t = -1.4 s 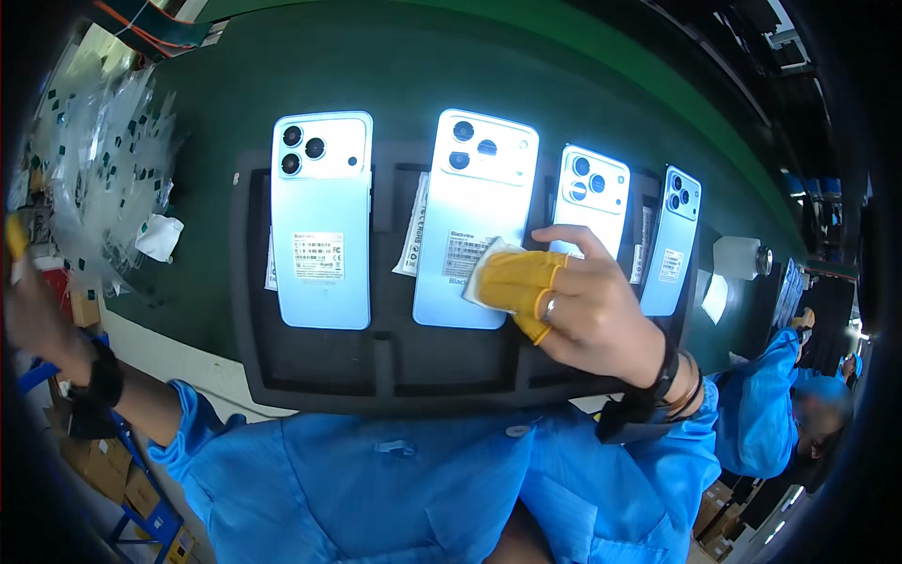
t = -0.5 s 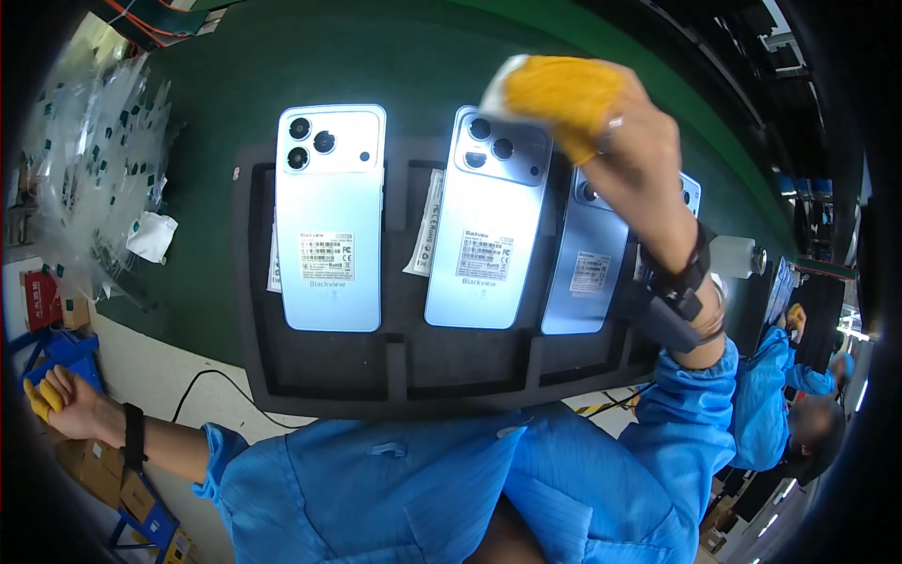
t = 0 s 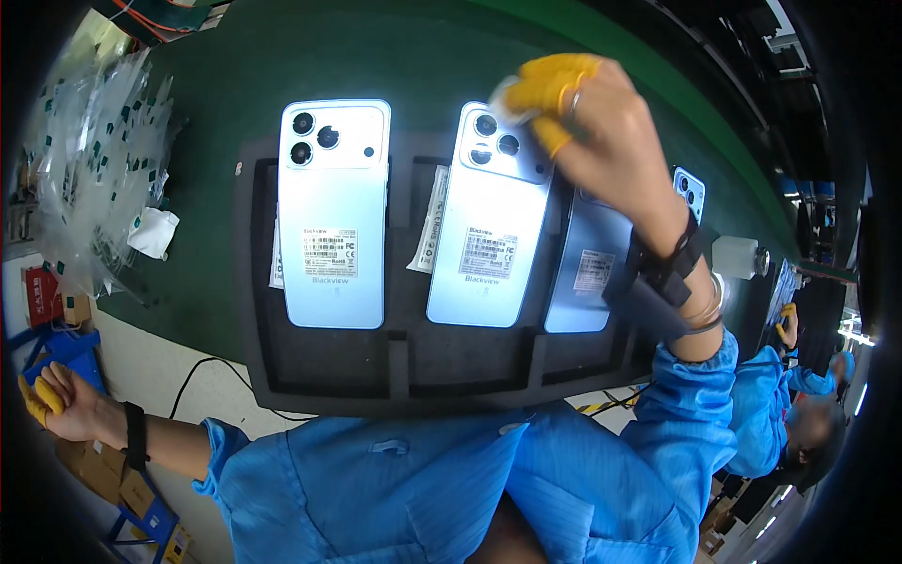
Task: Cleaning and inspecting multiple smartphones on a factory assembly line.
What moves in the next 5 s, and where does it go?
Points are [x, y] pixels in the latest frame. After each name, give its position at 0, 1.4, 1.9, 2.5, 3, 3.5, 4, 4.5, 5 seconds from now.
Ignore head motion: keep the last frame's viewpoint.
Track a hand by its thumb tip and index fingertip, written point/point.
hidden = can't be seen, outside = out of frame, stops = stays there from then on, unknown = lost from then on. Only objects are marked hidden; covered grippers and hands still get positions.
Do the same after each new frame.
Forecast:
white cleaning cloth: [507, 102] [604, 154] [433, 263] [630, 131] [483, 179] [474, 146] [479, 125] [634, 238] [648, 258]
left hand: [35, 386]/[46, 393] [36, 366]/[39, 349] [37, 364]/[27, 344] [401, 405]/[401, 354] [467, 364]/[445, 351] [467, 361]/[449, 345] [461, 357]/[450, 337] [476, 420]/[475, 367] unknown
right hand: [542, 118]/[529, 110] [622, 147]/[614, 116] [486, 305]/[477, 295] [644, 145]/[636, 121] [522, 216]/[542, 217] [507, 181]/[509, 173] [513, 161]/[508, 147] [646, 255]/[645, 240] [663, 279]/[670, 260]

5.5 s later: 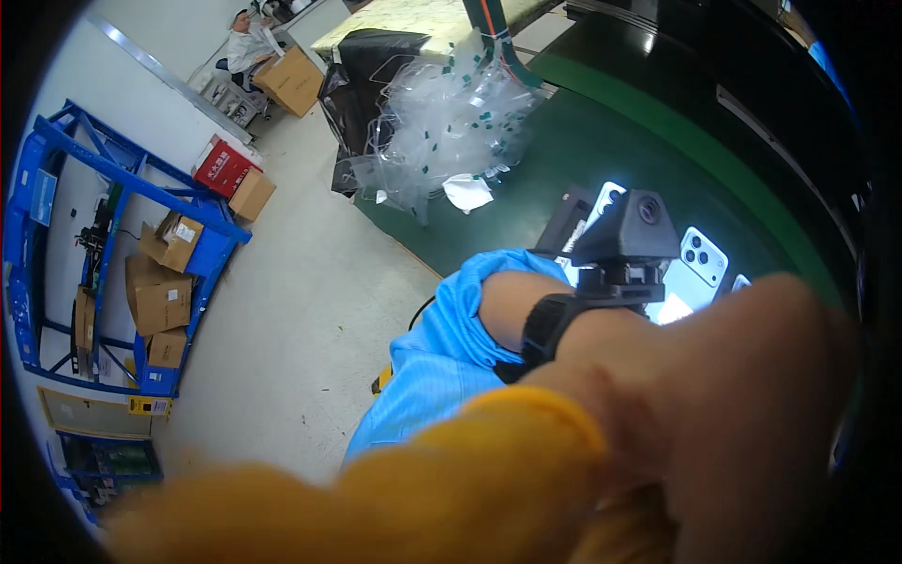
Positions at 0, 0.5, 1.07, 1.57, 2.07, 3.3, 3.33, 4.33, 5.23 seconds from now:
white cleaning cloth: [755, 354] [753, 358] [741, 259] [641, 224] [650, 222] [627, 184] [615, 183] [633, 197] [657, 211]
left hand: [604, 550]/[560, 528] [752, 537]/[721, 537] [621, 329]/[610, 295] [597, 346]/[595, 319] [605, 342]/[601, 313] [599, 329]/[602, 317] [599, 330]/[602, 318] [611, 342]/[616, 321] [608, 335]/[609, 324]
right hand: [759, 374]/[764, 358] [760, 376]/[765, 360] [748, 283]/[752, 254] [656, 251]/[651, 241] [662, 245]/[655, 236] [649, 210]/[644, 198] [639, 213]/[634, 203] [649, 225]/[645, 211] [675, 234]/[667, 212]

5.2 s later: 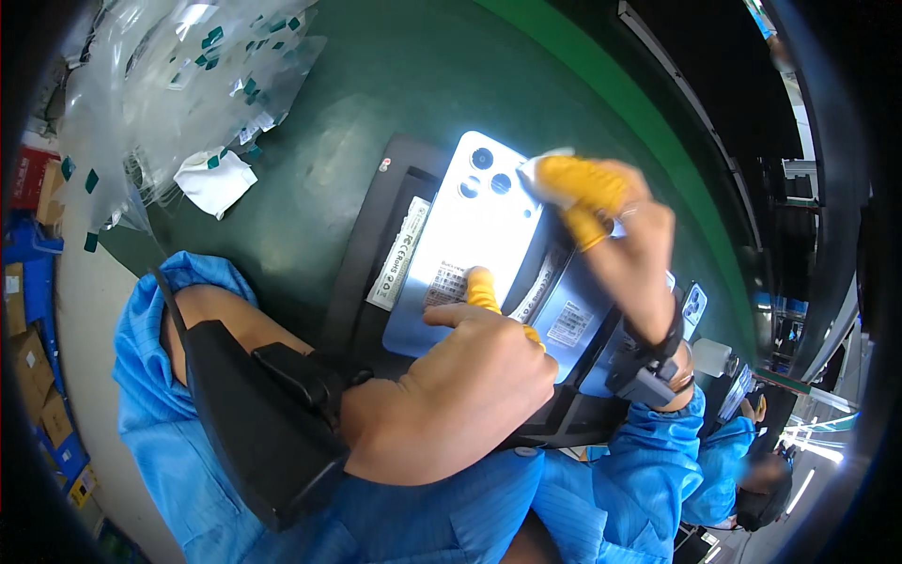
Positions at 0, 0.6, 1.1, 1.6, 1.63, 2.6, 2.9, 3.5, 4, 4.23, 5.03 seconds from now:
white cleaning cloth: [543, 172] [536, 220] [475, 205] [484, 158] [494, 168] [672, 276] [653, 242] [529, 153] [520, 210] [464, 160] [566, 197]
left hand: [477, 370]/[478, 359] [481, 373]/[482, 357] [485, 376]/[483, 363] [480, 372]/[478, 365] [478, 374]/[476, 368] [603, 258]/[639, 218] [576, 210]/[583, 162] [469, 373]/[482, 347] [469, 373]/[480, 348] [466, 371]/[480, 346] [449, 382]/[457, 364]
right hand: [568, 209]/[562, 180] [557, 254]/[542, 231] [519, 236]/[517, 231] [517, 209]/[507, 190] [521, 215]/[509, 197] [678, 254]/[651, 206] [661, 242]/[655, 194] [550, 175]/[541, 141] [551, 217]/[542, 203] [504, 212]/[491, 192] [579, 224]/[569, 195]

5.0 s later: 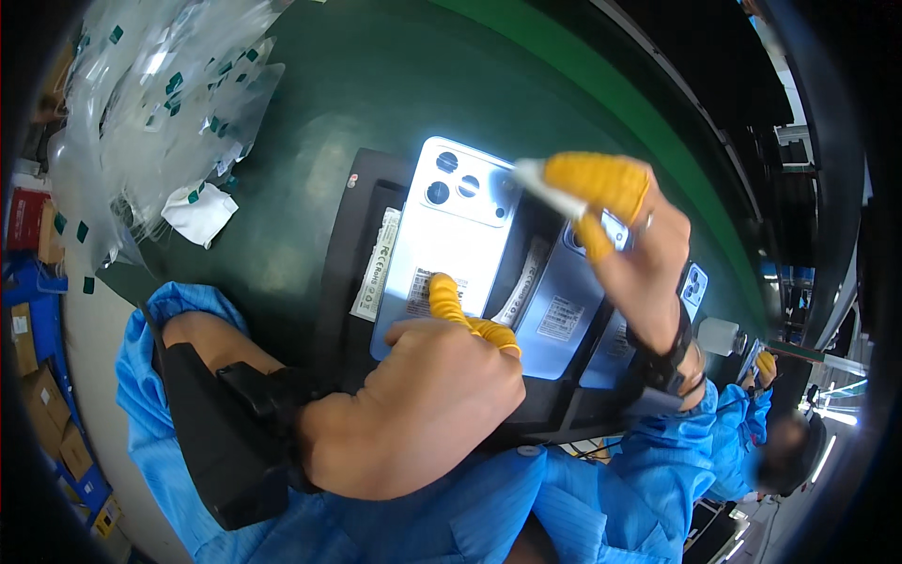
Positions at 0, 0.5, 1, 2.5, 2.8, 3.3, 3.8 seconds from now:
white cleaning cloth: [547, 188] [651, 312] [753, 350] [743, 350] stops
light blue smartphone: [445, 251] [445, 251] [445, 251] [435, 324] [483, 279] [517, 288] [511, 224]
light blue smartphone: [567, 296] [567, 296] [567, 296] [581, 370] [577, 302] [562, 284] [641, 270]
left hand: [448, 379]/[455, 360] [431, 373]/[426, 353] [425, 322]/[423, 296] [390, 353]/[395, 209] [455, 265]/[463, 104] [526, 253]/[565, 142] [488, 128]/[465, 89]
right hand: [567, 215]/[553, 186] [676, 343]/[684, 314] [753, 365]/[763, 355] [589, 387]/[647, 328] [593, 309]/[666, 219] [565, 269]/[616, 180] [674, 251]/[646, 216]

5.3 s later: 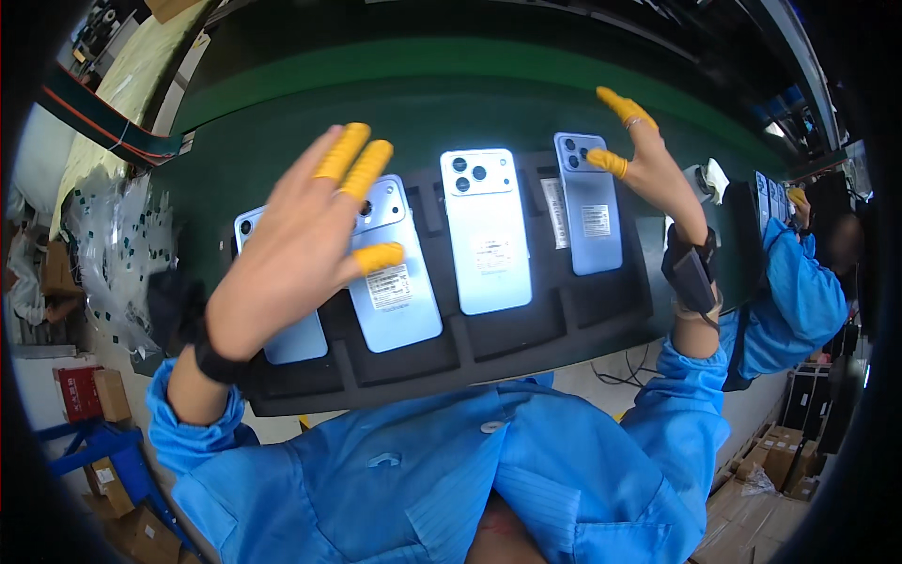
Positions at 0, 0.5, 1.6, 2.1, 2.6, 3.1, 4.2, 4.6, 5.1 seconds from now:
light blue smartphone: [282, 293] [282, 293] [282, 293] [282, 293] [282, 293] [282, 293] [282, 293] [278, 288] [239, 223]
light blue smartphone: [389, 265] [389, 265] [389, 265] [389, 265] [389, 265] [389, 265] [389, 265] [385, 266] [376, 190]
light blue smartphone: [486, 231] [508, 230] [505, 230] [509, 231] [472, 164] [455, 176] [478, 230] [485, 235] [487, 174]
light blue smartphone: [589, 204] [599, 202] [588, 208] [579, 207] [626, 189] [619, 189] [576, 217] [577, 219] [586, 170]
black foam tray: [444, 275] [444, 275] [444, 275] [444, 275] [444, 275] [444, 275] [444, 275] [437, 273] [422, 189]
left hand: [386, 246]/[373, 154] [460, 237]/[467, 138] [498, 204]/[486, 137] [492, 196]/[489, 129] [413, 133]/[439, 138] [418, 140]/[452, 146] [222, 192]/[228, 155] [246, 340]/[232, 314] [193, 271]/[165, 237]
right hand: [585, 157]/[603, 97] [591, 203]/[610, 131] [582, 174]/[596, 128] [575, 179]/[575, 129] [648, 173]/[621, 165] [640, 168]/[615, 164] [643, 190]/[649, 187] [621, 224]/[631, 220] [627, 160]/[633, 141]

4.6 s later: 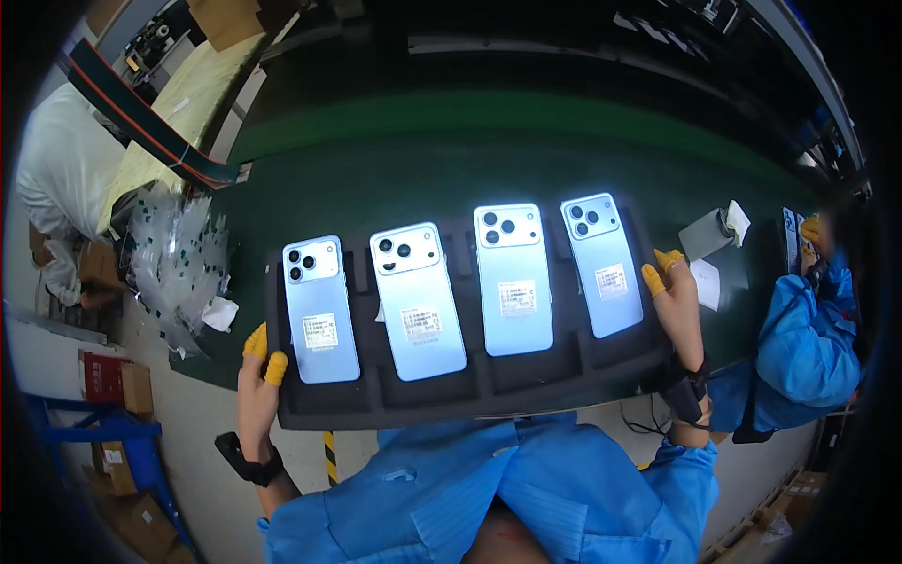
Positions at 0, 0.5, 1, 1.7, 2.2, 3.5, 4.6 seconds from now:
light blue smartphone: [320, 310] [293, 252] [374, 148] [626, 67] stops
light blue smartphone: [419, 302] [411, 233] [472, 140] [661, 81] stops
light blue smartphone: [513, 279] [513, 222] [545, 138] [691, 95] stops
light blue smartphone: [603, 265] [608, 218] [615, 135] [717, 106] stops
black foam tray: [469, 313] [456, 231] [506, 147] [670, 94] stops
black foam tray with four phones: hidden hidden hidden outside outside outside [461, 286]
left hand: [284, 355]/[273, 330] [242, 286]/[219, 253] [299, 164]/[296, 137] outside outside outside [274, 332]/[271, 299]
right hand: [645, 270]/[656, 266] [651, 206]/[657, 187] [606, 223]/[603, 194] [574, 264]/[566, 244] [572, 265]/[564, 245] [570, 256]/[558, 242] [600, 386]/[591, 400]

